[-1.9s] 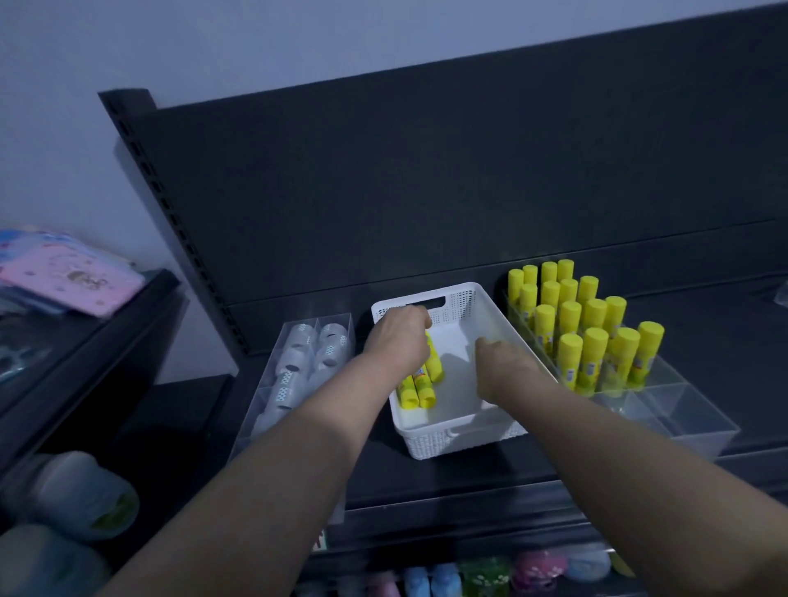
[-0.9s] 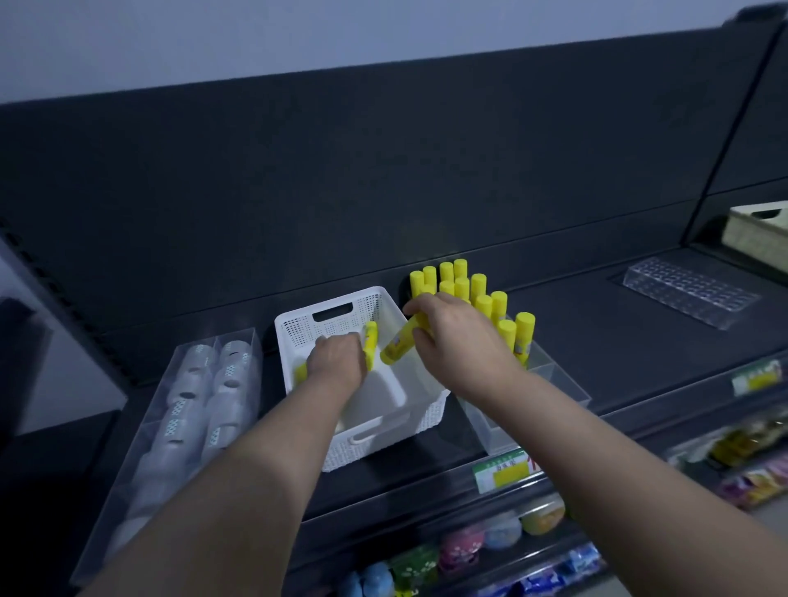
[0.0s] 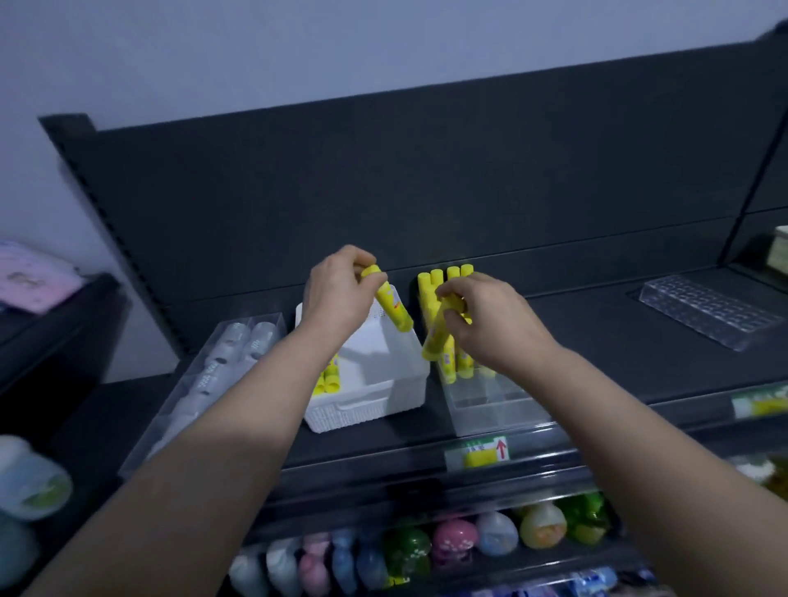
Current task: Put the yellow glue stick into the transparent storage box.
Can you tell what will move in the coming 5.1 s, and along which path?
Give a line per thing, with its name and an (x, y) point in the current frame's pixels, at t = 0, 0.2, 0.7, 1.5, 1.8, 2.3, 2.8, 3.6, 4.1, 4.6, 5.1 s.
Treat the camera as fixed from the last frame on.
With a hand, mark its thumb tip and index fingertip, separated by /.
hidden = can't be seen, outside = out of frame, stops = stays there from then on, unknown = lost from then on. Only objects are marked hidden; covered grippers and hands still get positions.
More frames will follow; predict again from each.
yellow glue stick: (438, 332) (500, 345) (491, 355) (481, 369) stops
yellow glue stick: (389, 299) (447, 330) (454, 369) (450, 383) stops
yellow glue stick: (332, 375) (332, 375) (332, 375) (332, 375) (332, 375) (335, 356) (372, 318) (488, 290) (545, 333) (517, 364) (511, 366)
yellow glue stick: (319, 384) (319, 384) (319, 384) (319, 384) (319, 384) (319, 384) (324, 389) (417, 282) (503, 355) (493, 372) (490, 371)
left hand: (379, 272)/(373, 262) (440, 310)/(436, 296) (459, 360)/(458, 330) (311, 340)/(313, 324) (297, 334)/(307, 321) (294, 311)/(308, 303) (323, 335)/(333, 330) (412, 264)/(409, 240) (519, 337)/(516, 316) (509, 357)/(507, 329) (454, 357)/(454, 352)
right hand: (450, 304)/(436, 284) (510, 321)/(491, 298) (507, 332)/(488, 312) (405, 333)/(388, 318) (359, 348)/(343, 343) (342, 357)/(344, 338) (359, 314)/(364, 283) (487, 277)/(490, 242) (560, 316)/(549, 293) (533, 350)/(519, 328) (533, 375)/(550, 348)

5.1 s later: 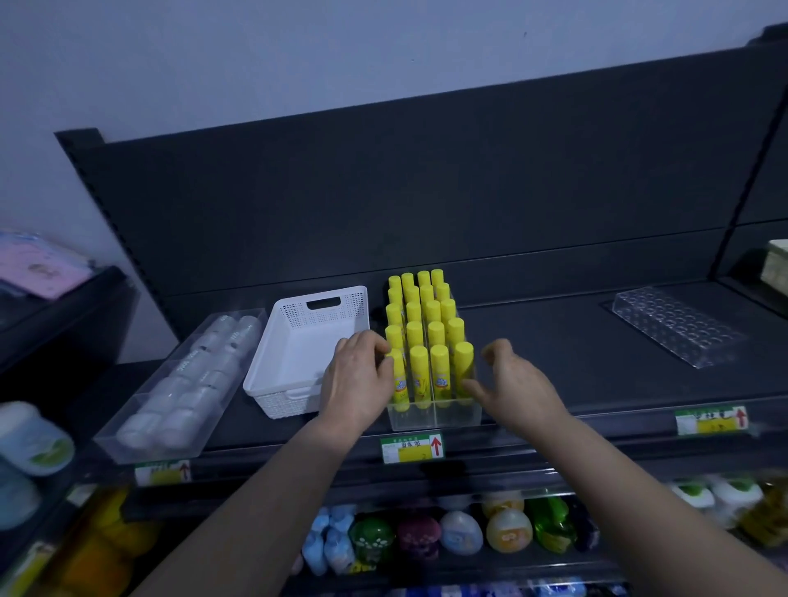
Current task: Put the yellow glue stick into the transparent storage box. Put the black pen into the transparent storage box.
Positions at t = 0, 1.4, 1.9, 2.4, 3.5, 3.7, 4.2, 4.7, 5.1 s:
small white plastic basket: (309, 350) (309, 350) (298, 357) (259, 320) outside outside outside outside outside
left hand: (386, 356)/(387, 352) (267, 385)/(263, 394) (236, 370)/(236, 369) (212, 320)/(202, 323) outside outside outside outside outside
right hand: (461, 377)/(484, 353) (333, 361)/(332, 345) (293, 386)/(331, 355) (256, 336)/(285, 315) unknown

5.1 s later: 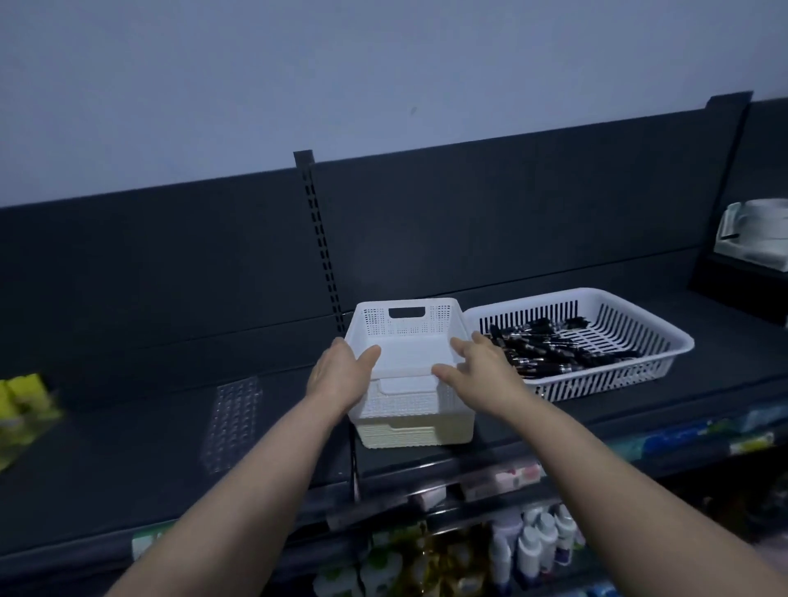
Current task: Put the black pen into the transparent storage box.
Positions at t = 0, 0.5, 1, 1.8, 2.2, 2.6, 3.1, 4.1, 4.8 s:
small white plastic basket: (408, 357) (413, 369) (455, 270) (681, 296) (663, 321) (685, 300) stops
cream plastic basket: (414, 428) (418, 435) (459, 348) (715, 356) (699, 378) (735, 373) stops
large white slotted basket of pens: (574, 346) (574, 346) (574, 346) (574, 346) (574, 346) (574, 346) (544, 353) (370, 398) (414, 413)
left hand: (373, 344)/(349, 353) (375, 354)/(356, 357) (429, 262)/(417, 261) (746, 270)/(691, 261) (712, 285)/(669, 276) (573, 316)/(550, 311) (510, 347)/(480, 333) (248, 417)/(237, 406) (223, 420)/(226, 396)
right hand: (433, 361)/(452, 336) (439, 364)/(473, 341) (512, 275)/(550, 240) outside (778, 290)/(784, 266) (647, 321)/(631, 297) (615, 338)/(618, 307) (369, 376)/(368, 372) (265, 395)/(267, 405)

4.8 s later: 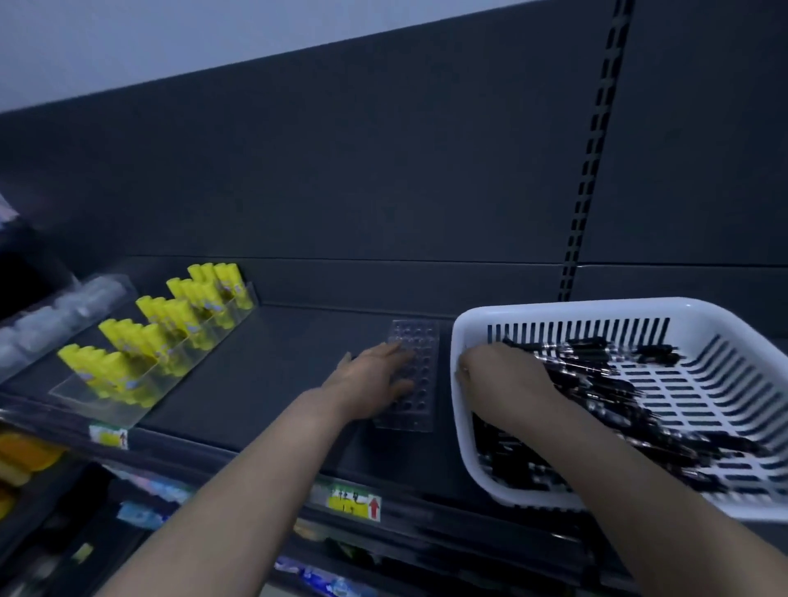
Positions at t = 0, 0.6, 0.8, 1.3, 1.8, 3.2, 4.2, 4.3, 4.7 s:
transparent pen holder with holes: (410, 373) (329, 365) (319, 369) (323, 353) stops
black pen: hidden hidden hidden hidden (488, 375) (304, 275) (319, 295) stops
black pen: hidden hidden hidden hidden hidden (347, 275) (369, 301) (362, 300) (335, 295)
left hand: (410, 377)/(412, 343) (327, 371)/(340, 339) (337, 341)/(345, 319) (419, 349)/(417, 308) (487, 372)/(507, 361) (308, 253)/(311, 246) (321, 267)/(328, 254) (347, 280)/(357, 270) (481, 370)/(492, 364)
right hand: (473, 369)/(480, 388) (384, 348)/(376, 354) (392, 338)/(388, 328) (519, 375)/(510, 357) (558, 371)/(541, 358) (331, 258)/(335, 246) (365, 299)/(368, 284) (393, 312)/(392, 299) (596, 396)/(574, 380)

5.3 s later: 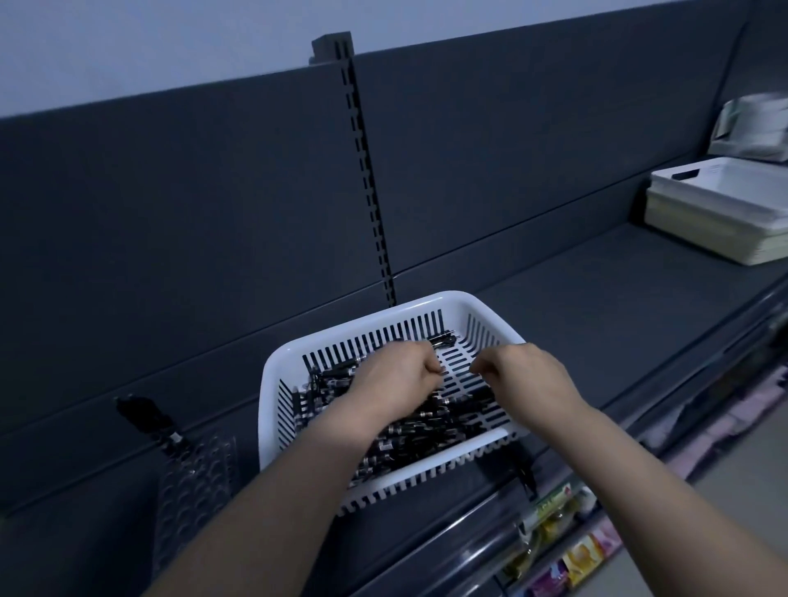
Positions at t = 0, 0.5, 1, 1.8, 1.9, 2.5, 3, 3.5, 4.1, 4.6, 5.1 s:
black pen: hidden (372, 344) (279, 358) (160, 403) (164, 403) (170, 423) (173, 414) stops
black pen: hidden hidden (364, 349) (219, 404) (219, 404) (174, 394) (184, 411) stops
black pen: hidden hidden hidden hidden hidden hidden hidden hidden hidden (291, 347) (94, 421)
black pen: hidden hidden hidden hidden hidden hidden hidden hidden hidden (360, 358) (175, 426)
left hand: (446, 374)/(442, 368) (375, 331)/(372, 325) (260, 314)/(258, 305) (135, 362)/(134, 351) (139, 363)/(137, 354) (158, 393)/(156, 382) (140, 398)/(126, 358) (270, 372)/(282, 358) (402, 391)/(404, 390) (286, 315)/(290, 296) (79, 396)/(83, 381)
right hand: (499, 370)/(473, 368) (486, 391)/(475, 389) (343, 328)/(342, 324) (199, 374)/(204, 369) (199, 375)/(204, 370) (149, 366)/(157, 359) (161, 398)/(173, 361) (378, 354)/(366, 355) (461, 375)/(445, 371) (380, 351)/(377, 341) (206, 387)/(196, 367)

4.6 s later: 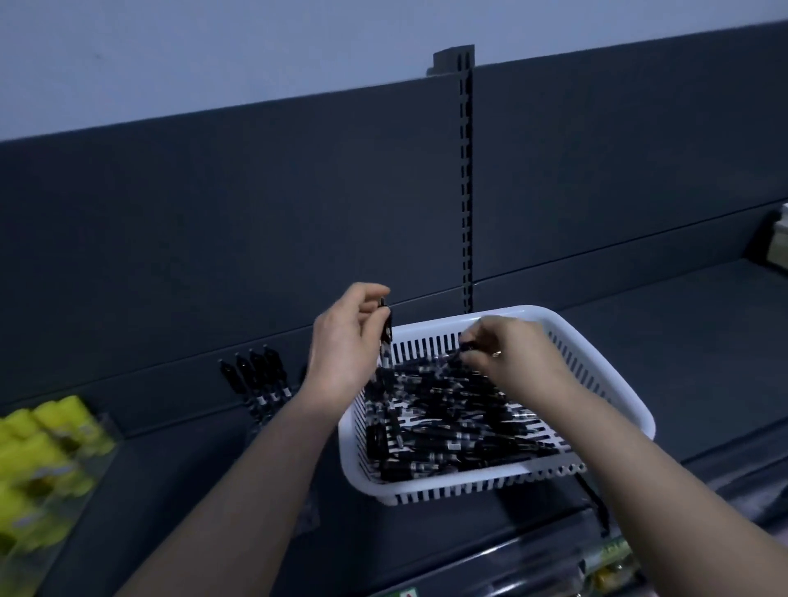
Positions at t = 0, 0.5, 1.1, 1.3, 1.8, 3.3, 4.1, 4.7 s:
black pen: (385, 335) (216, 371) (226, 400) (224, 400) (222, 399) (246, 390) hidden hidden
black pen: (451, 356) (286, 387) (232, 386) (218, 392) (234, 392) (262, 386) hidden hidden
black pen: hidden hidden hidden hidden hidden (383, 348) (239, 388) (233, 394)
black pen: hidden hidden hidden hidden hidden hidden (299, 383) (270, 376)
left hand: (384, 306)/(389, 288) (206, 348)/(210, 336) (227, 378)/(215, 354) (195, 387)/(191, 366) (202, 388)/(207, 370) (373, 318)/(383, 303) (237, 345)/(248, 331) (220, 358)/(223, 331)
right hand: (463, 353)/(461, 343) (307, 358)/(301, 340) (245, 356)/(244, 339) (235, 369)/(235, 354) (257, 380)/(255, 355) (491, 384)/(486, 383) (293, 348)/(290, 338) (265, 345)/(262, 332)

